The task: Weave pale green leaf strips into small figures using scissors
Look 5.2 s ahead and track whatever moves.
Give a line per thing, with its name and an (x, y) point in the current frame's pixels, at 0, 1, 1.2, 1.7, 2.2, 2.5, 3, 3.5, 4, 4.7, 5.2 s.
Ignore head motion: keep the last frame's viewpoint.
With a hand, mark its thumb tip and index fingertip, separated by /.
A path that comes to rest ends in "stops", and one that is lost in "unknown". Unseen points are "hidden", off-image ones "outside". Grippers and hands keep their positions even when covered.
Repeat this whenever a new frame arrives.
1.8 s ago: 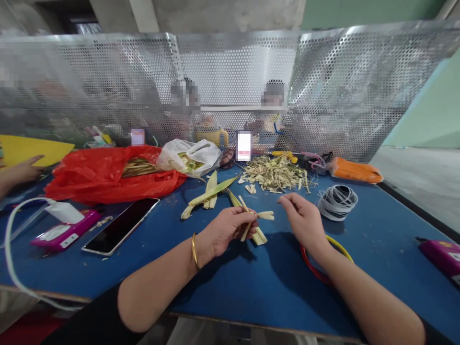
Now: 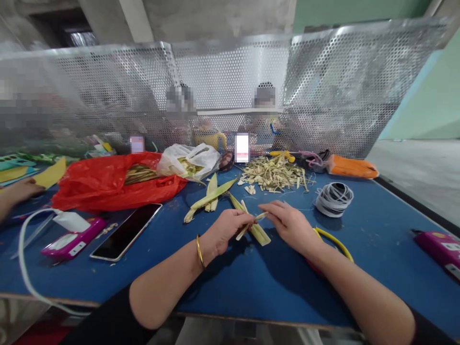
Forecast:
small woven leaf figure: (253, 221) (247, 188) (246, 179) (245, 180) (251, 186) (252, 188) (253, 189) (253, 188) (255, 189) (257, 190) (249, 176)
red and yellow handled scissors: (320, 238) (282, 176) (276, 183) (272, 193) (279, 186) (279, 188) (280, 192) (281, 184) (280, 182) (283, 180) (276, 177)
left hand: (257, 219)/(254, 226) (251, 182)/(249, 185) (247, 175)/(248, 181) (244, 176)/(246, 180) (250, 181)/(252, 185) (252, 182)/(254, 186) (255, 183)/(255, 188) (255, 181)/(256, 187) (256, 185)/(258, 190) (259, 185)/(261, 190) (244, 172)/(245, 171)
right hand: (270, 213)/(260, 208) (283, 186)/(276, 185) (285, 188)/(271, 196) (276, 200)/(269, 210) (276, 197)/(274, 209) (270, 202)/(273, 211) (268, 211)/(274, 216) (271, 202)/(276, 209) (276, 206)/(277, 211) (275, 205)/(276, 206) (276, 208)/(273, 201)

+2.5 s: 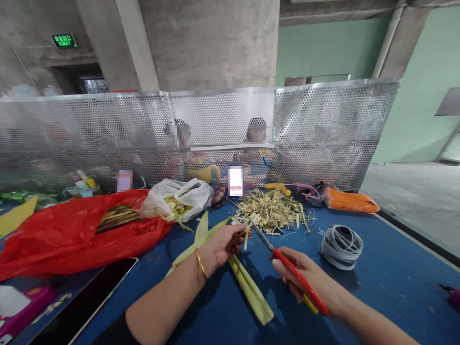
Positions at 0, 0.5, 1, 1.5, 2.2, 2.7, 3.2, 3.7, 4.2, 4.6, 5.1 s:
small woven leaf figure: (247, 233) (248, 236) (248, 234) (250, 236) (253, 238) (243, 219) (248, 225) (248, 225) (248, 235) hidden hidden
red and yellow handled scissors: (278, 256) (279, 259) (279, 252) (278, 255) (282, 255) (272, 259) (268, 258) (272, 256) (279, 250) (300, 247) (295, 293)
left hand: (247, 226)/(249, 231) (250, 228)/(250, 233) (250, 226)/(252, 232) (251, 231)/(254, 237) (254, 230)/(257, 237) (237, 214)/(238, 213) (246, 219)/(244, 218) (246, 219)/(245, 218) (236, 216)/(248, 228) (250, 193)/(258, 199) (222, 237)/(218, 232)
right hand: (268, 260)/(273, 267) (267, 270)/(275, 275) (270, 258)/(276, 264) (276, 265)/(278, 267) (275, 262)/(276, 259) (276, 268)/(273, 253) (276, 263)/(274, 255) (280, 261)/(277, 251) (286, 249)/(286, 240) (286, 241)/(288, 228) (287, 267)/(289, 257)

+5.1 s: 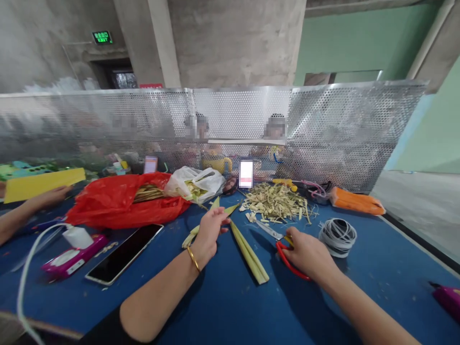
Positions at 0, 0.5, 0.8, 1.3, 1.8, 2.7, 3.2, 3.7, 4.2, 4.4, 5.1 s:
red and yellow handled scissors: (283, 242) (293, 255) (293, 255) (293, 255) (293, 255) (293, 255) (293, 255) (293, 255) (293, 255) (293, 255) (278, 236)
broad pale green leaf: (249, 252) (249, 252) (249, 225) (239, 227) (252, 233) (256, 232) (255, 235) (250, 236) (239, 228) (241, 225) (234, 210)
curved pale green leaf: (199, 229) (199, 229) (199, 229) (199, 229) (199, 229) (210, 208) (217, 206) (223, 206) stops
left hand: (231, 215)/(228, 212) (217, 208)/(217, 206) (227, 214)/(226, 216) (249, 235)/(246, 231) (247, 234)/(247, 235) (214, 206)/(215, 211) (213, 207)/(216, 206) (255, 242)/(246, 238) (244, 231)/(242, 234) (240, 232)/(240, 233) (229, 219)/(231, 217)
right hand: (284, 247)/(287, 240) (260, 255)/(259, 255) (260, 234)/(262, 240) (251, 232)/(256, 242) (255, 232)/(259, 240) (258, 229)/(261, 238) (257, 229)/(263, 240) (253, 231)/(256, 234) (257, 238)/(243, 230) (256, 235)/(247, 228) (289, 245)/(284, 236)

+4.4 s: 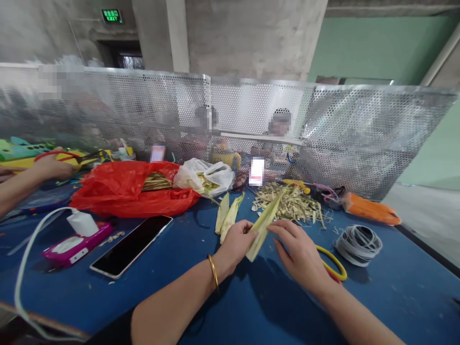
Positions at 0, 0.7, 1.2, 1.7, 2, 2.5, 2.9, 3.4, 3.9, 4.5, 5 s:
red and yellow handled scissors: (326, 261) (296, 240) (304, 220) (307, 221) (310, 221) (314, 222) (316, 221) (294, 256) (301, 253) (291, 260) (305, 282)
broad pale green leaf: (264, 225) (254, 208) (253, 207) (257, 211) (260, 213) (260, 212) (258, 209) (247, 203) (252, 205) (262, 218) (266, 240)
left hand: (258, 231)/(259, 232) (246, 217)/(247, 215) (240, 217)/(243, 211) (244, 221)/(247, 217) (244, 223)/(250, 218) (244, 222)/(250, 218) (244, 220)/(247, 216) (242, 211)/(241, 211) (245, 214)/(245, 214) (252, 220)/(252, 219) (264, 226)/(258, 217)
right hand: (278, 237)/(268, 228) (307, 249)/(300, 239) (321, 206)/(295, 222) (320, 207)/(291, 220) (320, 207)/(295, 218) (312, 208)/(299, 218) (301, 212)/(297, 223) (284, 257)/(281, 252) (296, 252)/(293, 247) (296, 251)/(295, 253) (285, 241)/(280, 242)

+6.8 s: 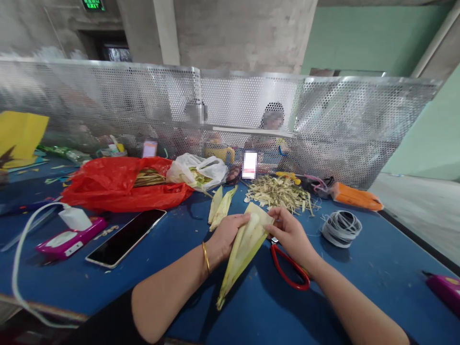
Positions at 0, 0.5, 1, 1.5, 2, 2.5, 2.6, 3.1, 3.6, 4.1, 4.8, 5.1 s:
broad pale green leaf: (246, 245) (256, 240) (255, 221) (259, 226) (263, 222) (266, 217) (267, 217) (207, 183) (239, 234) (255, 265) (263, 274) (259, 275)
narrow pale green leaf strip: hidden hidden hidden hidden hidden hidden hidden (278, 205) (281, 193) (252, 212) stops
left hand: (254, 216)/(255, 222) (260, 232)/(257, 222) (248, 214)/(249, 223) (253, 218)/(254, 226) (271, 230)/(263, 223) (259, 219)/(258, 226) (252, 213)/(251, 217) (192, 180)/(195, 180) (235, 196)/(233, 199) (261, 217)/(256, 223) (263, 223)/(257, 227) (262, 225)/(259, 231)
right hand: (264, 225)/(268, 218) (276, 214)/(277, 212) (275, 213)/(273, 217) (273, 218)/(274, 220) (264, 225)/(272, 236) (277, 215)/(276, 222) (282, 213)/(281, 217) (301, 202)/(307, 209) (298, 204)/(302, 206) (266, 223)/(259, 223) (259, 228)/(269, 234) (259, 229)/(265, 231)

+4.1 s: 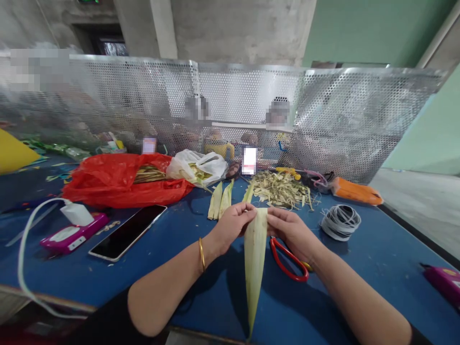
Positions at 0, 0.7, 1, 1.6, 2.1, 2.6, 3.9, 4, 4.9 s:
broad pale green leaf: (254, 258) (263, 267) (259, 267) (253, 272) (252, 270) (252, 267) (248, 262) (249, 262) (252, 255)
left hand: (261, 211)/(255, 217) (263, 217)/(257, 221) (261, 219)/(259, 225) (261, 222)/(260, 229) (261, 218)/(260, 225) (262, 219)/(257, 227) (258, 211)/(253, 220) (258, 211)/(253, 220) (251, 210)/(249, 219)
right hand: (265, 217)/(259, 217) (258, 222)/(269, 228) (258, 223)/(264, 225) (258, 225)/(267, 227) (256, 227)/(264, 224) (261, 219)/(266, 227) (258, 222)/(259, 221) (258, 222)/(259, 221) (261, 217)/(269, 225)

